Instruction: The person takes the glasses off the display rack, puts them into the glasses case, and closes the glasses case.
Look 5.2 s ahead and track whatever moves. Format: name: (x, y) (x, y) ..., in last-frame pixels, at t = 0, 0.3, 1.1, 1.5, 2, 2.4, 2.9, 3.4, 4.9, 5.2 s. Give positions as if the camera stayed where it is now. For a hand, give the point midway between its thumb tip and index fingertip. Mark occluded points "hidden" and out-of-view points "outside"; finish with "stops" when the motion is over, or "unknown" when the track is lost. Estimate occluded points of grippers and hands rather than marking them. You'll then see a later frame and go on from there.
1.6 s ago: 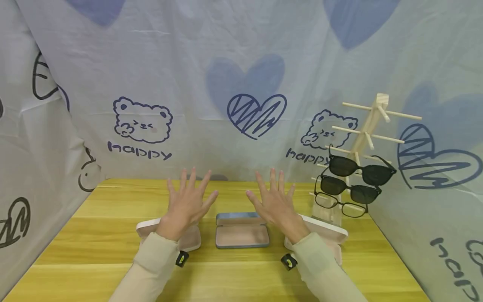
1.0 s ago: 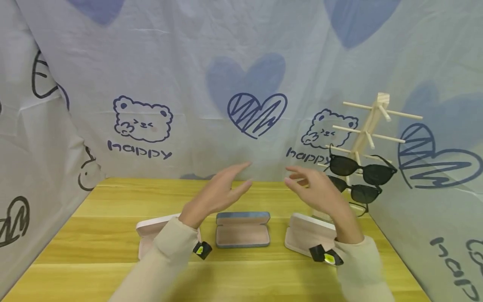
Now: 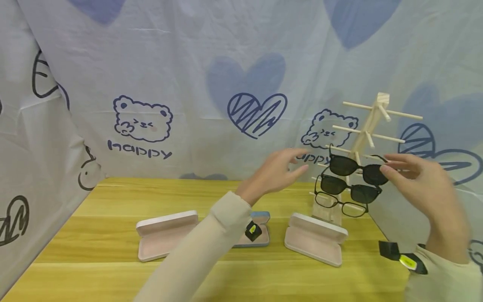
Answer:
black sunglasses: (361, 169) (361, 169) (361, 169) (363, 167) (364, 165) (354, 167) (339, 167) (315, 169) (265, 193) (260, 198)
left hand: (306, 158) (317, 156) (328, 157) (332, 156) (329, 154) (320, 154) (303, 155) (282, 156) (238, 176) (234, 180)
right hand: (373, 160) (387, 160) (384, 164) (385, 164) (388, 161) (382, 163) (361, 163) (335, 161) (286, 178) (281, 183)

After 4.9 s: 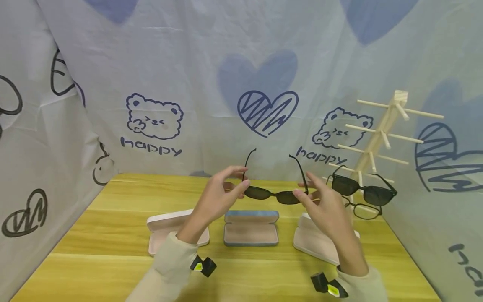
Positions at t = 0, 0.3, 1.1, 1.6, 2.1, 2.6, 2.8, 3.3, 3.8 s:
black sunglasses: (274, 193) (269, 198) (264, 204) (261, 208) (259, 211) stops
left hand: (247, 175) (243, 179) (238, 186) (236, 190) (234, 192) stops
right hand: (296, 178) (290, 182) (284, 188) (281, 192) (278, 196) (276, 197) (275, 198) (272, 202) (270, 205)

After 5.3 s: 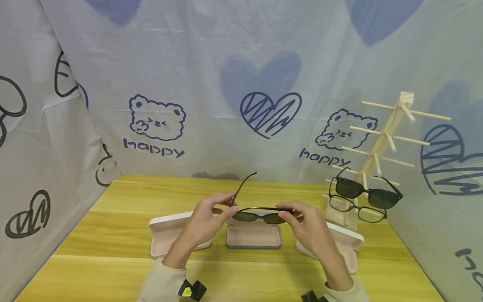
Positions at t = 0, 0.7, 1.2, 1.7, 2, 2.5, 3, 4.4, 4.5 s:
black sunglasses: (260, 216) (259, 216) (256, 219) (241, 221) (233, 224) (221, 227) (206, 231) (186, 234) (185, 234)
left hand: (236, 198) (238, 204) (234, 208) (220, 211) (213, 213) (200, 217) (186, 220) (168, 228) (167, 229)
right hand: (274, 207) (274, 207) (270, 209) (259, 212) (252, 215) (240, 215) (229, 215) (211, 219) (210, 220)

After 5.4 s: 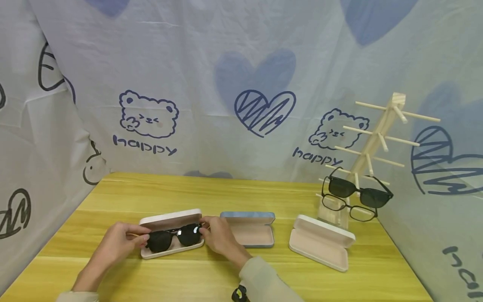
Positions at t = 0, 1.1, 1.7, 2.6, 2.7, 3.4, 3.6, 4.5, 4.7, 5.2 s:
left hand: (154, 232) (152, 232) (152, 232) (152, 233) (152, 233) (145, 215) (150, 212) (151, 214) (151, 214) (152, 220)
right hand: (201, 221) (200, 227) (199, 228) (199, 226) (199, 226) (202, 214) (200, 209) (196, 209) (195, 210) (195, 217)

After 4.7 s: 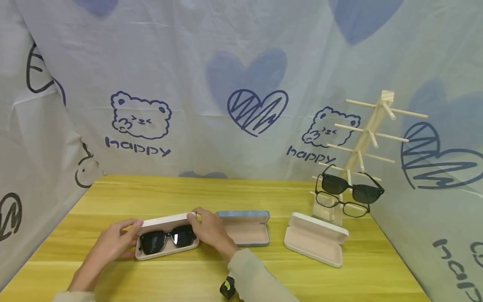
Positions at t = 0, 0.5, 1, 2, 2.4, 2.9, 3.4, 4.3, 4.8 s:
left hand: (146, 216) (146, 221) (148, 227) (149, 239) (160, 220) (215, 205) (264, 193) (314, 174) (321, 176)
right hand: (190, 211) (190, 217) (190, 222) (192, 231) (200, 227) (260, 203) (340, 188) (370, 184) (365, 184)

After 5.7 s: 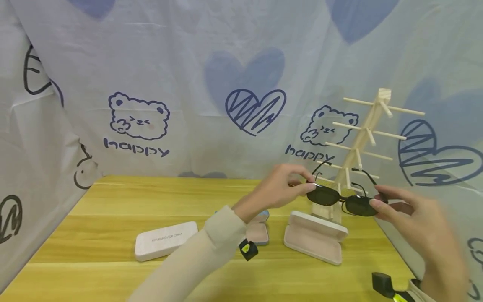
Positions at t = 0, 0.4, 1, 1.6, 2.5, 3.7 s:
black sunglasses: (343, 200) (311, 203) (273, 212) (259, 219) (254, 218) (253, 221)
left hand: (310, 186) (282, 192) (249, 202) (234, 205) (229, 203) (229, 208)
right hand: (364, 192) (333, 193) (293, 199) (278, 204) (272, 211) (270, 215)

